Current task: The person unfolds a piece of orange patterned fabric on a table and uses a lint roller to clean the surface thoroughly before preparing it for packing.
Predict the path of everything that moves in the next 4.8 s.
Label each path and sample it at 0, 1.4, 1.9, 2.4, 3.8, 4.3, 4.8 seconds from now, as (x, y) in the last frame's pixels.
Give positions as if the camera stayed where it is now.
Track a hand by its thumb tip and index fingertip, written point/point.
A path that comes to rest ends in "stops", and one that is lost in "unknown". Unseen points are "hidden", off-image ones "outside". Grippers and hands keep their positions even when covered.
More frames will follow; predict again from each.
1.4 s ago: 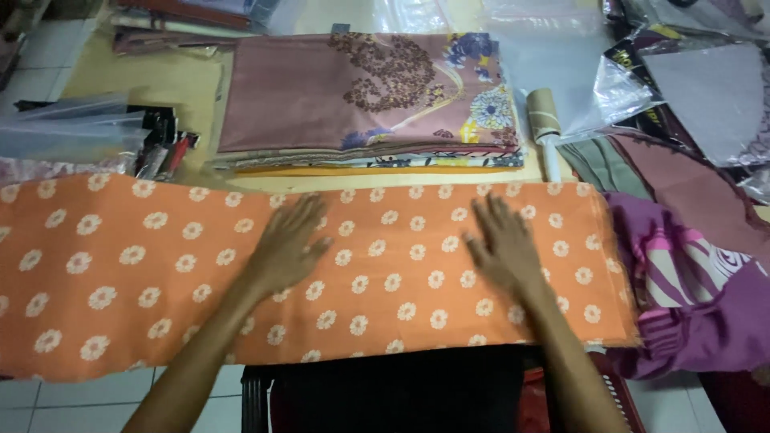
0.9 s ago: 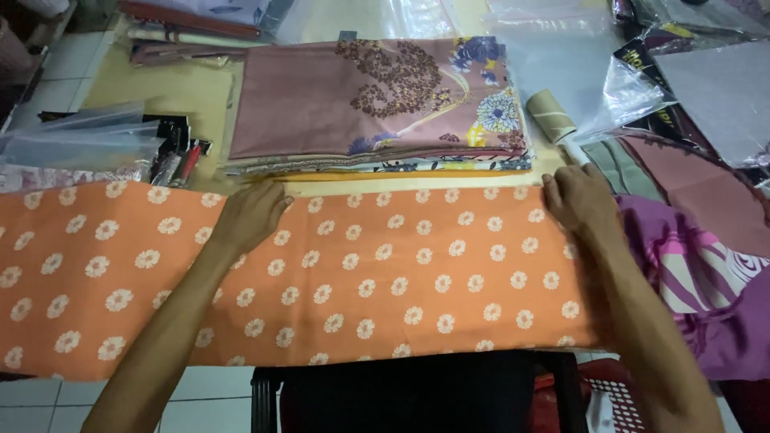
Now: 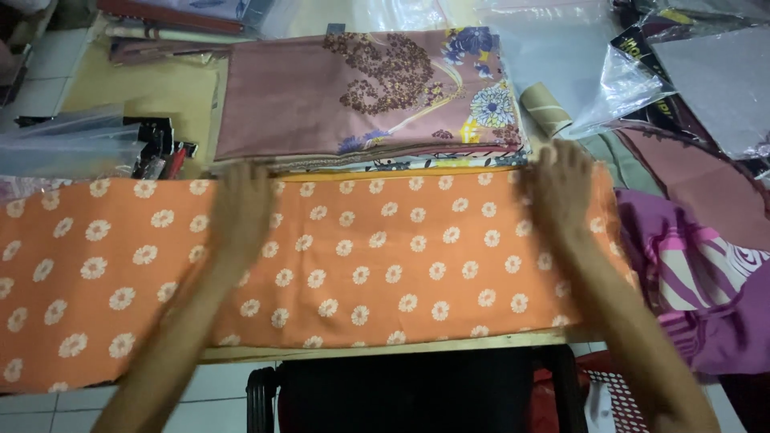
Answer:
lint roller: (561, 127) (560, 125) (506, 175) (423, 236) (581, 104) stops
left hand: (271, 193)/(263, 175) (322, 234)/(311, 204) (351, 238)/(343, 210) (347, 201)/(344, 197) (590, 196)/(600, 178) (596, 176)/(604, 161) (495, 238)/(497, 211)
right hand: (527, 173)/(543, 164) (568, 143)/(581, 149) (498, 200)/(523, 209) (429, 286)/(444, 259) (591, 221)/(619, 186) (610, 252)/(618, 265) (519, 245)/(546, 218)

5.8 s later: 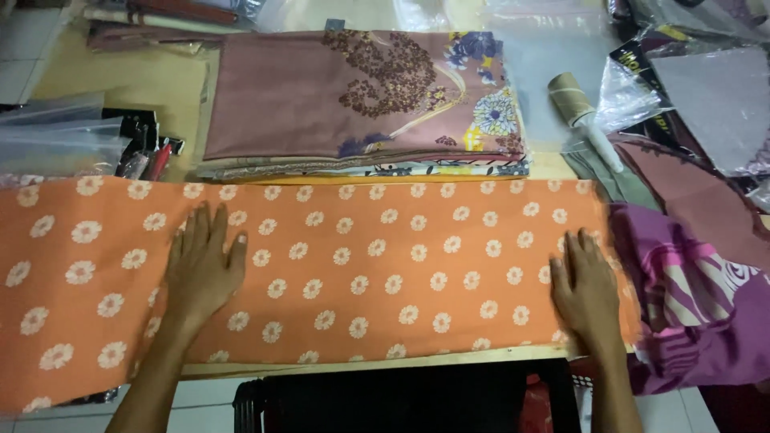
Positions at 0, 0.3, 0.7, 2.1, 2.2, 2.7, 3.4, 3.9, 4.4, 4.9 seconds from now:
lint roller: (581, 118) (581, 119) (571, 119) (539, 213) (566, 214) (412, 262) (475, 243) (510, 232) (492, 247) (413, 267)
left hand: (243, 236)/(223, 205) (326, 228)/(320, 216) (333, 195)/(320, 202) (333, 207)/(336, 191) (334, 207)/(337, 189) (374, 252)/(363, 200) (373, 250)/(360, 196) (372, 253)/(367, 202) (372, 244)/(369, 203) (402, 232)/(401, 204)
right hand: (555, 259)/(569, 233) (601, 176)/(604, 177) (566, 141)/(586, 147) (535, 228)/(547, 234) (562, 229)/(572, 234) (415, 291)/(426, 286) (477, 282)/(490, 268) (505, 247)/(516, 259) (483, 275)/(496, 272) (415, 292)/(421, 297)

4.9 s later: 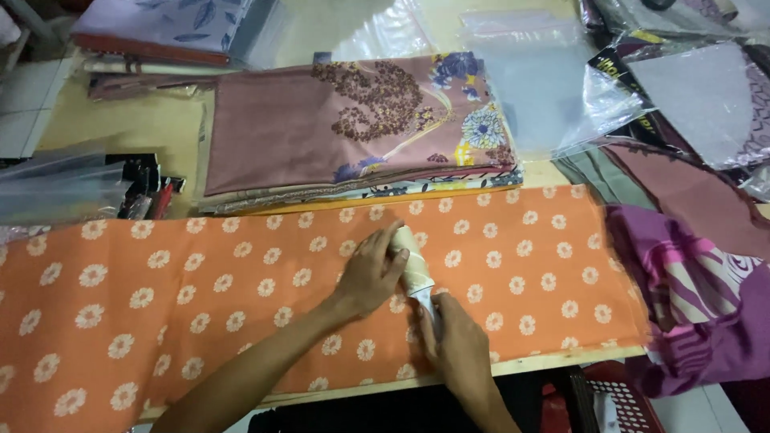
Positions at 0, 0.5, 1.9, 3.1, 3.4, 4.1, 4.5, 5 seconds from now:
lint roller: (419, 285) (470, 269) (595, 260) (485, 290) (450, 305) (518, 279) (480, 297) (560, 274)
left hand: (405, 251)/(402, 223) (419, 280)/(408, 225) (426, 303)/(429, 243) (415, 296)/(405, 220) (422, 291)/(424, 237) (426, 292)/(421, 232) (427, 295)/(433, 243) (427, 299)/(433, 251)
right hand: (423, 310)/(430, 314) (468, 290)/(479, 298) (586, 277)/(600, 289) (491, 327)/(498, 308) (452, 334)/(459, 331) (516, 311)/(524, 301) (481, 322)/(492, 320) (555, 300)/(571, 301)

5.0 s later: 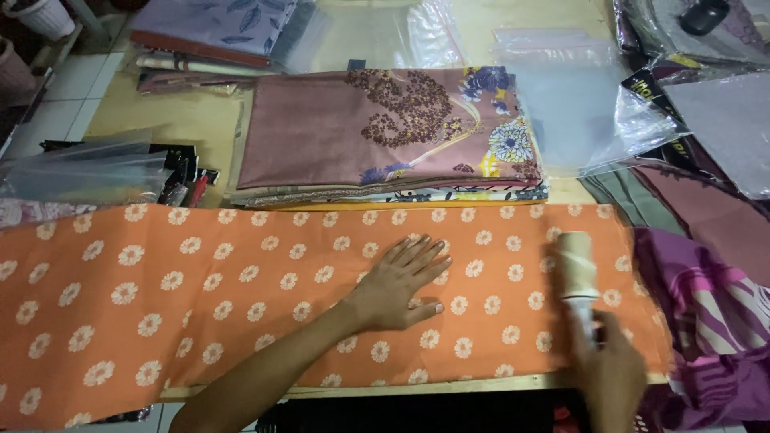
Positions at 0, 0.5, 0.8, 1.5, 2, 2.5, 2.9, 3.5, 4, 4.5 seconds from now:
lint roller: (579, 293) (515, 309) (626, 299) (575, 304) (480, 336) (634, 305) (484, 351) (564, 335) (600, 339) (490, 377)
left hand: (443, 306)/(451, 259) (441, 297)/(445, 247) (440, 298)/(446, 252) (441, 299)/(447, 251) (441, 290)/(445, 251) (439, 295)/(445, 250) (441, 295)/(448, 255) (456, 331)/(455, 269) (457, 376)/(472, 301) (453, 388)/(466, 291)
right hand: (572, 319)/(589, 322) (511, 331)/(521, 333) (617, 314)/(634, 322) (567, 324)/(587, 329) (486, 366)/(487, 363) (624, 323)/(641, 331) (481, 376)/(490, 381) (563, 375)/(577, 359) (591, 357)/(606, 369) (494, 406)/(496, 399)

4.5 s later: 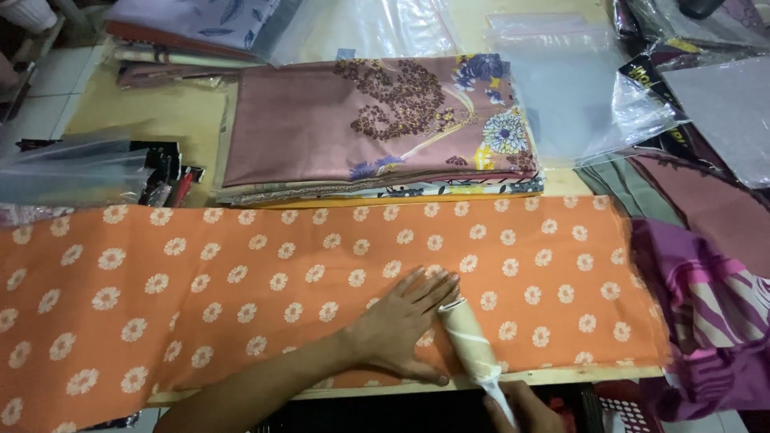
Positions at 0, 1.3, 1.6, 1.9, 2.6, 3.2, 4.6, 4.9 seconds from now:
lint roller: (485, 372) (596, 340) (470, 369) (604, 331) (499, 344) (537, 336) (607, 323) (489, 358)
left hand: (446, 386)/(459, 287) (450, 374)/(456, 276) (446, 376)/(452, 266) (448, 366)/(462, 291) (450, 364)/(458, 275) (450, 364)/(451, 269) (447, 328)/(443, 259) (450, 334)/(453, 263)
right hand: (489, 400)/(491, 393) (582, 366)/(601, 371) (479, 395)/(479, 384) (591, 352)/(606, 361) (498, 372)/(508, 380) (534, 369)/(542, 369) (596, 345)/(614, 355) (494, 385)/(495, 380)

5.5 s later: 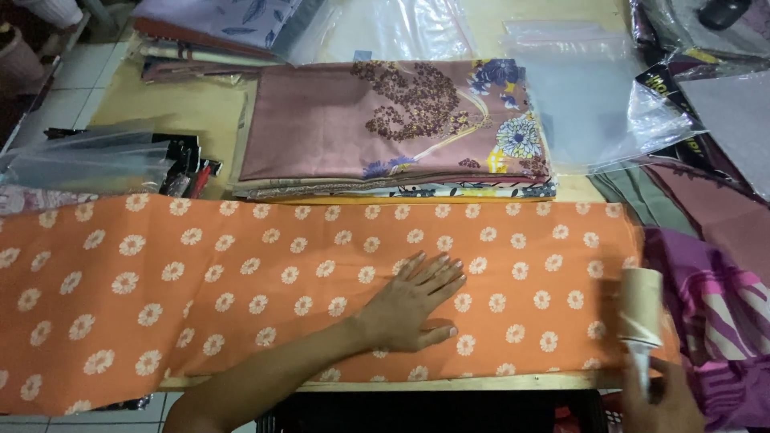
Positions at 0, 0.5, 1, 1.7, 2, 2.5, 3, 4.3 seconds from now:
lint roller: (640, 338) (554, 342) (602, 344) (660, 346) (484, 368) (653, 349) (550, 345) hidden
right hand: (630, 362)/(645, 363) (551, 369)/(555, 366) (593, 381)/(592, 373) (652, 356)/(639, 366) (492, 397)/(493, 388) (634, 367)/(671, 343) (544, 370)/(556, 388) unknown

